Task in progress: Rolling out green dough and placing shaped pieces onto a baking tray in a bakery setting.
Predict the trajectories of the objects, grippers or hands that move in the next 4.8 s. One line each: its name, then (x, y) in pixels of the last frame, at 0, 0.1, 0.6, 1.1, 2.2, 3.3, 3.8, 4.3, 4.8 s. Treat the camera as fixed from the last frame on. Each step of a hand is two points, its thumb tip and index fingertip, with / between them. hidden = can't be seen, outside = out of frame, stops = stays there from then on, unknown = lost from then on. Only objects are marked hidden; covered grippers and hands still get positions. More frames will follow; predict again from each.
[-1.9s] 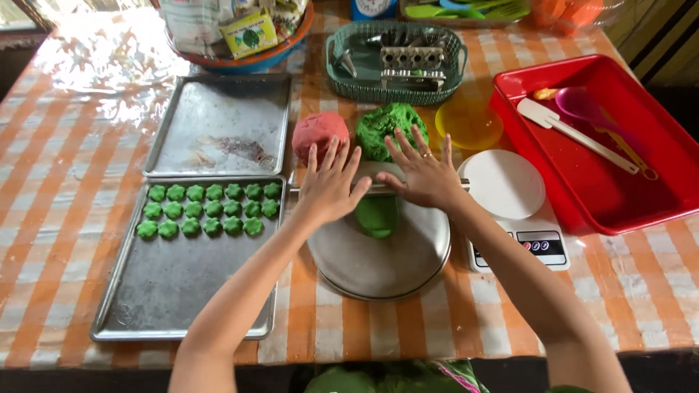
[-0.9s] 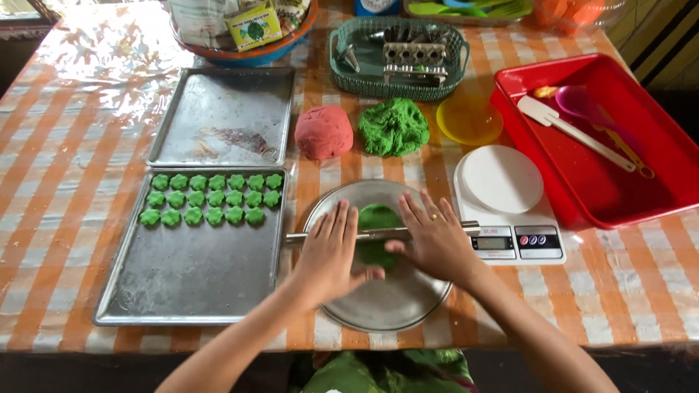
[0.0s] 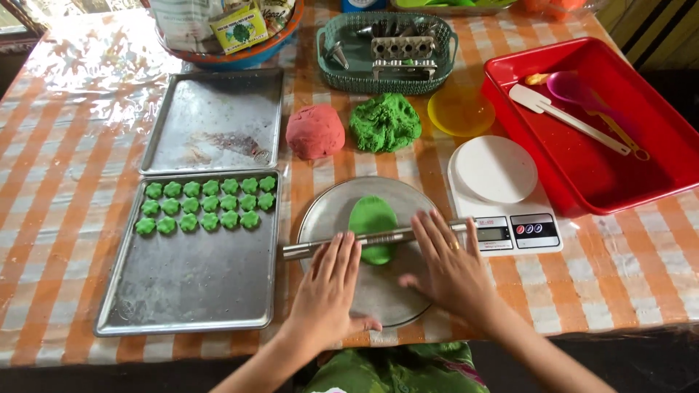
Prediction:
metal rolling pin: (379, 239) (381, 244) (374, 216) (376, 210) (378, 254) (375, 217) (376, 227) (378, 267) (378, 278)
flat oval of green dough: (374, 229) (374, 228) (373, 227) (373, 228) (371, 236) (371, 234) (370, 245) stops
round metal plate: (371, 251) (372, 250) (378, 249) (376, 250) (371, 255) (373, 253) (372, 264) stops
left hand: (385, 335)/(357, 247) (380, 325)/(357, 252) (389, 243)/(349, 191) (376, 220)/(352, 182) (370, 327)/(351, 251) (371, 209)/(356, 174) (359, 207)/(344, 180) (375, 353)/(347, 257) (371, 351)/(349, 271)
right hand: (395, 289)/(412, 220) (399, 301)/(417, 234) (383, 208)/(390, 180) (384, 188)/(391, 153) (398, 320)/(412, 247) (374, 203)/(382, 170) (382, 199)/(386, 161) (400, 297)/(399, 244) (388, 322)/(397, 258)

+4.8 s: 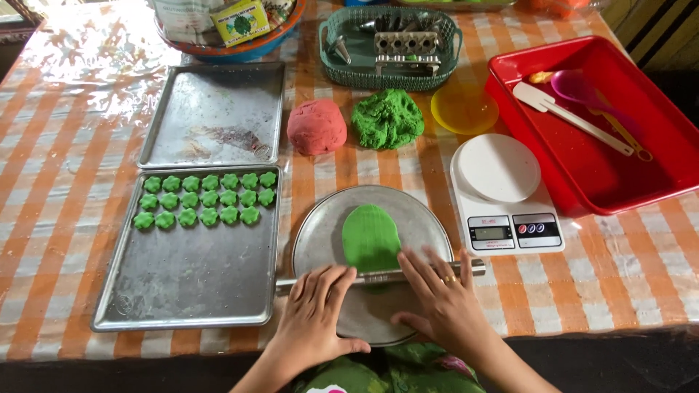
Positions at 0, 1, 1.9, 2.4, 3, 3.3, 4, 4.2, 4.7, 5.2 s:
metal rolling pin: (380, 277) (374, 191) (377, 192) (374, 176) (378, 194) (381, 224) (378, 210) (377, 191) (376, 169) (378, 179)
flat oval of green dough: (371, 243) (372, 205) stops
round metal plate: (372, 265) (374, 221) stops
left hand: (372, 351)/(351, 269) (350, 172)/(343, 163) (374, 177)/(363, 150) (360, 134)/(353, 112) (368, 186)/(357, 159) (371, 264)/(357, 210) (385, 235)/(354, 187) (380, 187)/(362, 160) (367, 145)/(346, 160) (365, 168)/(360, 153)
right hand: (389, 321)/(400, 257) (378, 152)/(394, 120) (382, 171)/(387, 135) (386, 114)/(399, 90) (391, 177)/(393, 155) (396, 251)/(401, 207) (382, 226)/(396, 181) (374, 182)/(382, 150) (388, 116)/(399, 111) (391, 154)/(397, 141)

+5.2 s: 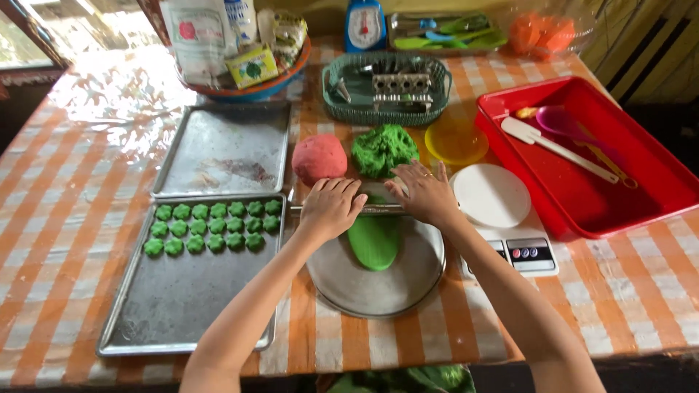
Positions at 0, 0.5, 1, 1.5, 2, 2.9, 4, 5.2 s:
metal rolling pin: (376, 209) (381, 249) (373, 214) (375, 201) (379, 240) (379, 251) (375, 243) (371, 197)
left hand: (363, 198)/(359, 184) (382, 327)/(361, 254) (377, 225)/(351, 194) (362, 169)/(352, 151) (369, 319)/(357, 237) (381, 310)/(347, 242) (375, 299)/(348, 226) (359, 171)/(349, 145)
right hand: (387, 185)/(393, 172) (397, 294)/(403, 239) (376, 197)/(384, 172) (388, 150)/(399, 128) (402, 260)/(409, 216) (393, 262)/(401, 216) (388, 264)/(397, 210) (378, 156)/(387, 128)

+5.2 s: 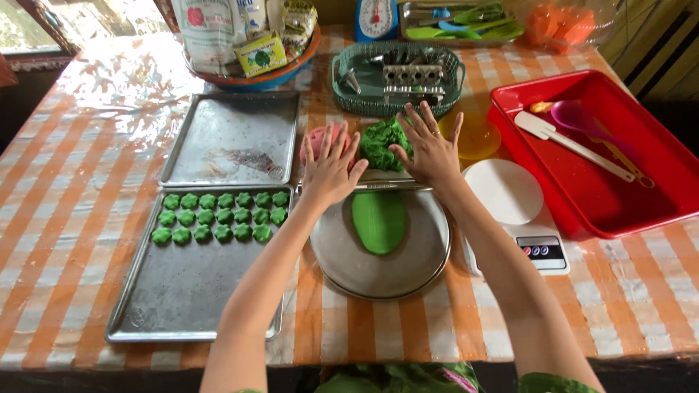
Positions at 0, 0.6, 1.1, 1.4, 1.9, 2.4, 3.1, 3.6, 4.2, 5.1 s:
metal rolling pin: (380, 187) (383, 212) (382, 204) (382, 195) (385, 245) (386, 250) (385, 252) (391, 256) (395, 275) (378, 210)
flat oval of green dough: (379, 219) (379, 216) (380, 217) (379, 216) (381, 240) (381, 239) (383, 237) (382, 239) (383, 240) (379, 222)
round metal plate: (379, 234) (379, 232) (382, 235) (380, 234) (380, 260) (380, 257) (381, 255) (382, 255) (383, 260) (379, 237)
left hand: (369, 159)/(358, 132) (373, 272)/(353, 205) (378, 223)/(353, 179) (374, 197)/(355, 167) (379, 307)/(352, 238) (375, 299)/(355, 240) (373, 296)/(353, 247) (374, 294)/(349, 250) (371, 330)/(348, 265) (353, 197)/(333, 205)
right hand: (388, 145)/(398, 115) (401, 216)/(400, 189) (406, 199)/(405, 171) (401, 180)/(402, 158) (421, 253)/(410, 223) (422, 274)/(417, 244) (417, 271)/(419, 249) (417, 265)/(410, 251) (438, 282)/(427, 262) (400, 188)/(398, 177)

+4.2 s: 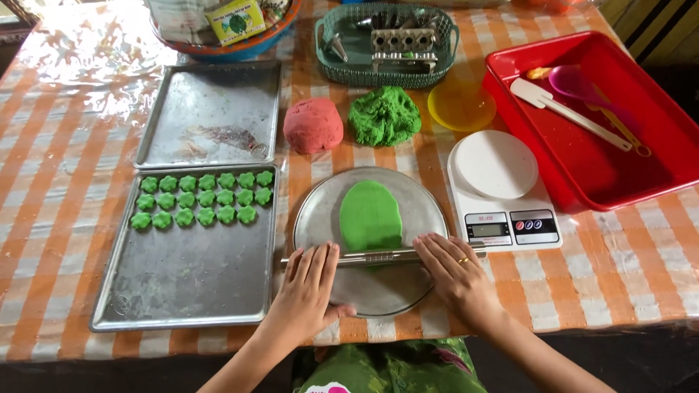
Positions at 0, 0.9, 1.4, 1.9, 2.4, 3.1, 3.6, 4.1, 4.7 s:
metal rolling pin: (382, 257) (366, 189) (368, 192) (364, 163) (365, 160) (371, 194) (373, 216) (374, 223) (373, 193)
flat oval of green dough: (370, 221) (367, 202) (366, 199) (365, 199) (366, 197) (366, 194) (365, 194) (366, 195) (368, 199)
round metal plate: (370, 241) (367, 217) (369, 214) (366, 214) (366, 212) (366, 214) (365, 214) (365, 216) (370, 217)
left hand: (359, 312)/(334, 248) (339, 176)/(319, 185) (349, 189)/(335, 158) (340, 123)/(331, 100) (340, 121)/(331, 104) (365, 230)/(344, 176) (361, 274)/(342, 213) (360, 273)/(342, 213) (374, 196)/(348, 155)
right hand: (426, 262)/(416, 243) (388, 165)/(386, 154) (386, 180)/(389, 148) (372, 115)/(384, 84) (378, 110)/(390, 85) (384, 202)/(394, 167) (400, 263)/(403, 213) (406, 232)/(404, 196) (391, 177)/(397, 138)

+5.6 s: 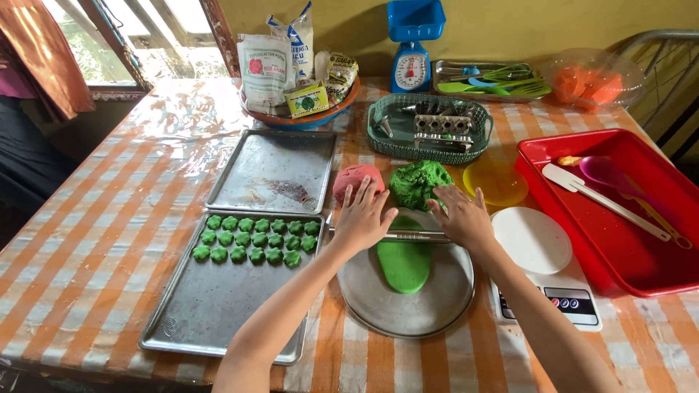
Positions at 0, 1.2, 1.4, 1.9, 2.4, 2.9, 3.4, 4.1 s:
metal rolling pin: (408, 236) (405, 227) (404, 220) (406, 230) (405, 258) (404, 279) (410, 285) (609, 251)
left hand: (397, 210)/(387, 195) (399, 196)/(389, 173) (390, 173)/(381, 155) (397, 205)/(395, 188) (391, 322)/(381, 246) (390, 330)/(379, 275) (384, 331)/(382, 277) (357, 358)/(358, 336)
right hand: (428, 201)/(433, 191) (422, 196)/(428, 173) (426, 171)/(433, 157) (421, 207)/(424, 193) (421, 289)/(425, 246) (422, 323)/(422, 278) (456, 293)/(456, 284) (606, 253)/(603, 260)

